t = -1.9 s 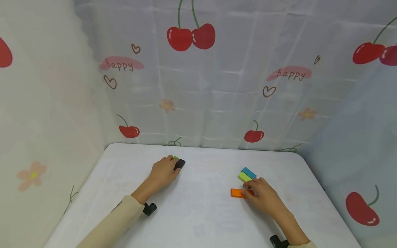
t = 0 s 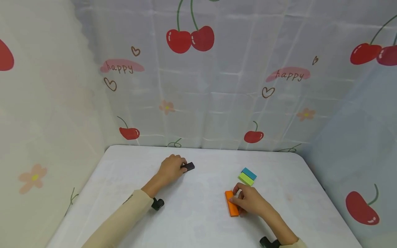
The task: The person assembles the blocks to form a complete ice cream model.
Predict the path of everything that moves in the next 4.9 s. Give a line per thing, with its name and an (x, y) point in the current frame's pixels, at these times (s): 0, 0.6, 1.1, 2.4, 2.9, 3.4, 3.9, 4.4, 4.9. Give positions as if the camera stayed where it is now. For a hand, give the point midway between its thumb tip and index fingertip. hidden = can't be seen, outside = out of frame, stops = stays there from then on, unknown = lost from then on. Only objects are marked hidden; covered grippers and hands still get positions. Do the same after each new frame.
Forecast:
long orange block: (232, 203) (223, 204) (217, 205) (206, 206) stops
dark brown block: (188, 167) (194, 168) (198, 169) (203, 172) (204, 173) (204, 177) (205, 182) (205, 187) (205, 188)
left hand: (188, 167) (195, 168) (199, 170) (203, 171) (203, 173) (203, 176) (203, 181) (203, 185) (203, 188)
right hand: (233, 198) (226, 198) (219, 198) (208, 192) (212, 175) (211, 176) (211, 181) (212, 186) (212, 189)

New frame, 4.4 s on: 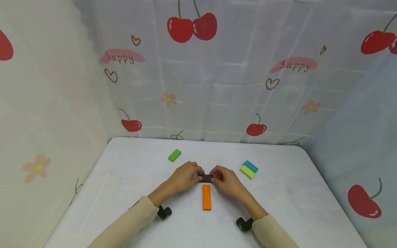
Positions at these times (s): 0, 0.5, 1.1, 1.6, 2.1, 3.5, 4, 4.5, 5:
green block: (174, 155) (174, 155) (174, 155) (174, 155) (174, 155) (176, 155) (181, 155) (189, 156) (194, 159)
left hand: (205, 177) (205, 179) (205, 181) (205, 180) (187, 162) (174, 155) (179, 154) (186, 155) (192, 157)
right hand: (213, 177) (213, 181) (212, 182) (208, 189) stops

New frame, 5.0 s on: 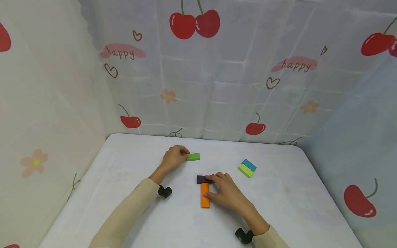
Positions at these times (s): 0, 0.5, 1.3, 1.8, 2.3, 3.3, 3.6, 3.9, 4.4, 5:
green block: (193, 156) (200, 161) (204, 167) (204, 170) stops
left hand: (191, 155) (197, 158) (201, 165) (202, 168) (202, 170) (202, 170) (204, 176) (206, 182) stops
right hand: (206, 186) (206, 186) (206, 186) (207, 186) (206, 186) (206, 186) (207, 186) (207, 187) (209, 187) (245, 171)

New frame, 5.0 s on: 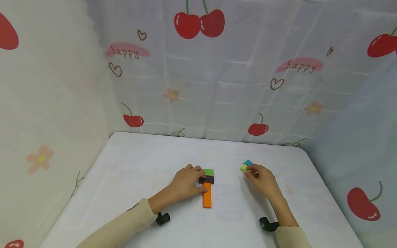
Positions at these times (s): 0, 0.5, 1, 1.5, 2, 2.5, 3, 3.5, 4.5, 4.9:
lime yellow block: (245, 169) (247, 171) (247, 171) (243, 170) (238, 168) (232, 165) (225, 164) (220, 163) (208, 162) (206, 162)
right hand: (248, 172) (253, 172) (253, 172) (249, 170) (244, 168) (238, 165) (231, 163) (225, 163) (213, 161) (212, 161)

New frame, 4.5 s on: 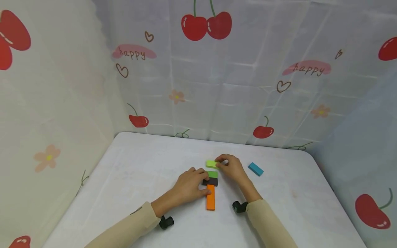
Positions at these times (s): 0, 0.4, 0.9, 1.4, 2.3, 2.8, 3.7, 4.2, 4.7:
right hand: (217, 163) (216, 163) (215, 165) (215, 167) (215, 167) (233, 166) (262, 168) (262, 168) (256, 165)

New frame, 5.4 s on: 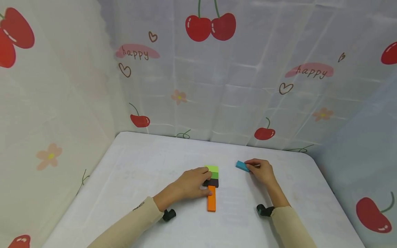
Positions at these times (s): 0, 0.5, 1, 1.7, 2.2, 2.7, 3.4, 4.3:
blue block: (243, 166) (237, 165) (231, 164) (224, 164) (220, 163) (217, 163) (211, 162) (210, 163)
right hand: (248, 164) (242, 163) (236, 162) (229, 161) (225, 161) (221, 160) (216, 159) (215, 161)

